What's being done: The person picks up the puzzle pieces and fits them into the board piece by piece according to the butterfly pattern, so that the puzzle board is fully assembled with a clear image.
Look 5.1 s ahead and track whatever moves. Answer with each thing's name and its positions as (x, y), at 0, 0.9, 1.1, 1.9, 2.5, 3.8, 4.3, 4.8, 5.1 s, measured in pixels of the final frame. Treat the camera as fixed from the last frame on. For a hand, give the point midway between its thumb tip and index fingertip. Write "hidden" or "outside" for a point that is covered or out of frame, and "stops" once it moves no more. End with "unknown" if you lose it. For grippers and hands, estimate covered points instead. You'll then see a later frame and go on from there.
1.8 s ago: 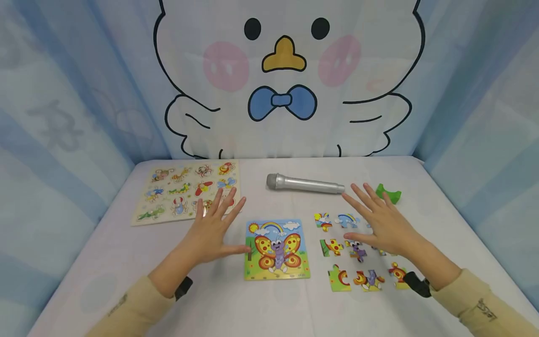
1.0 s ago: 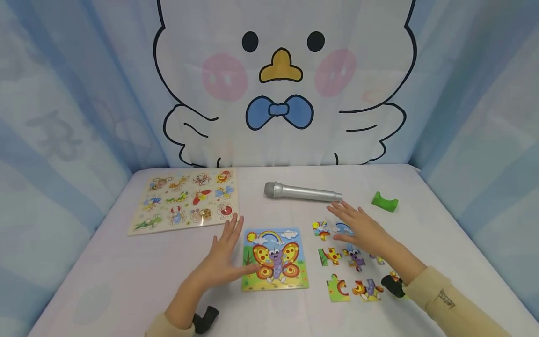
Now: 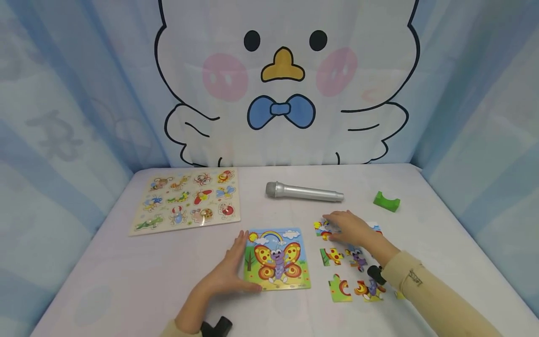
sun corner puzzle piece: (322, 228) (320, 228) (316, 227) (289, 236) (270, 239) (258, 237) stops
right hand: (326, 226) (323, 228) (319, 228) (293, 237) (275, 240) (262, 238) (262, 237) (271, 230) (285, 227)

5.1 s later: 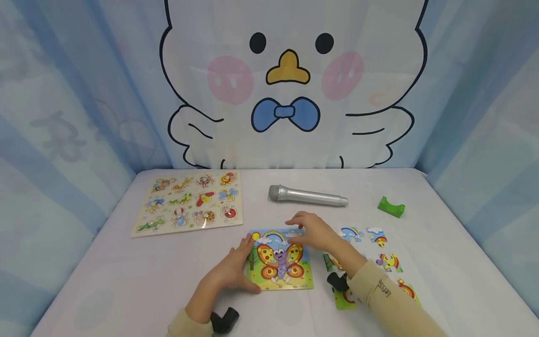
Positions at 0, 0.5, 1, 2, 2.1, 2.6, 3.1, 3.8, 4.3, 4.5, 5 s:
rainbow puzzle piece: (351, 233) (351, 233) (351, 233) (350, 235) (350, 235) (342, 235) (327, 237) (296, 238) (283, 239) (280, 240) (276, 241)
right hand: (288, 231) (322, 227) (345, 229) (354, 234) (354, 234) (345, 236) (331, 236) (301, 239) (286, 240) (283, 241) (278, 242)

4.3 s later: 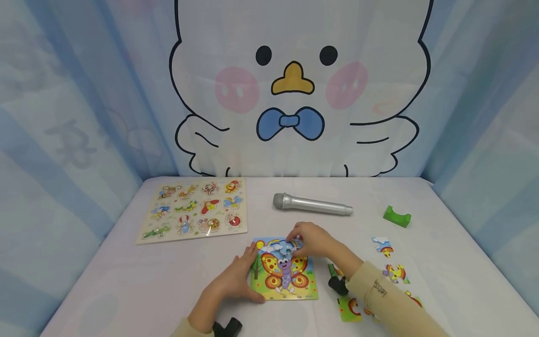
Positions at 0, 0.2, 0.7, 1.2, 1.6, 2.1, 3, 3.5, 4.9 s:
right hand: (290, 248) (287, 249) (283, 250) (282, 250) (282, 250) (283, 249) (318, 240) (343, 239) (383, 241)

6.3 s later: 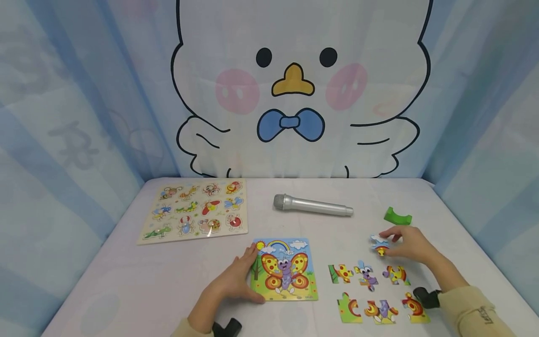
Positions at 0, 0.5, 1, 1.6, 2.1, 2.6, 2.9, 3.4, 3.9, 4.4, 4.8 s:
cloud and wingtip puzzle piece: (381, 244) (358, 244) (336, 245) (313, 248) (303, 249) stops
right hand: (381, 244) (359, 243) (338, 244) (316, 245) (304, 249) (300, 250) stops

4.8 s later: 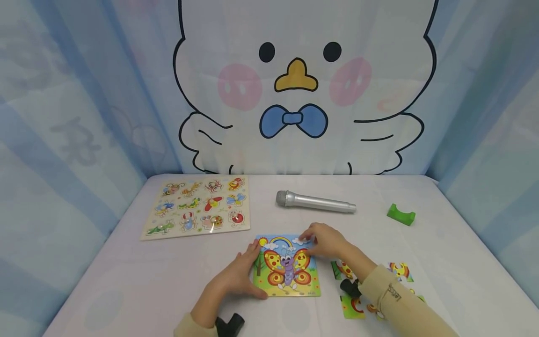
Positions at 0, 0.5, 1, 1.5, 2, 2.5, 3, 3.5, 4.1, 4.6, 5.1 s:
tree and wing puzzle piece: (341, 269) (341, 269) (341, 269) (341, 269) (341, 269) (343, 269) (339, 269) (320, 265) (288, 264) (268, 263) (267, 260)
right hand: (302, 246) (302, 245) (313, 245) (328, 258) (340, 268) (343, 270) (341, 269) (322, 265) (293, 265) (276, 264) (272, 263)

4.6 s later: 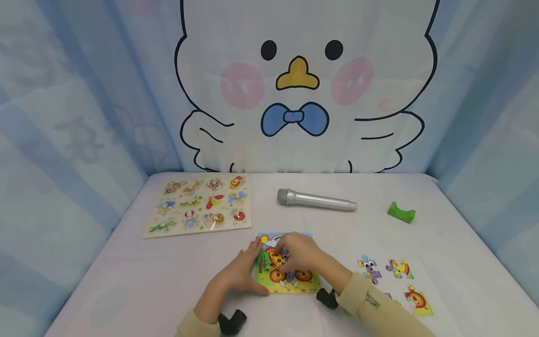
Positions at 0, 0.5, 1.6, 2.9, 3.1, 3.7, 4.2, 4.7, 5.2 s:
right hand: (278, 261) (274, 261) (273, 260) (305, 250) (317, 250) (351, 249) (363, 258) (370, 268) (369, 267)

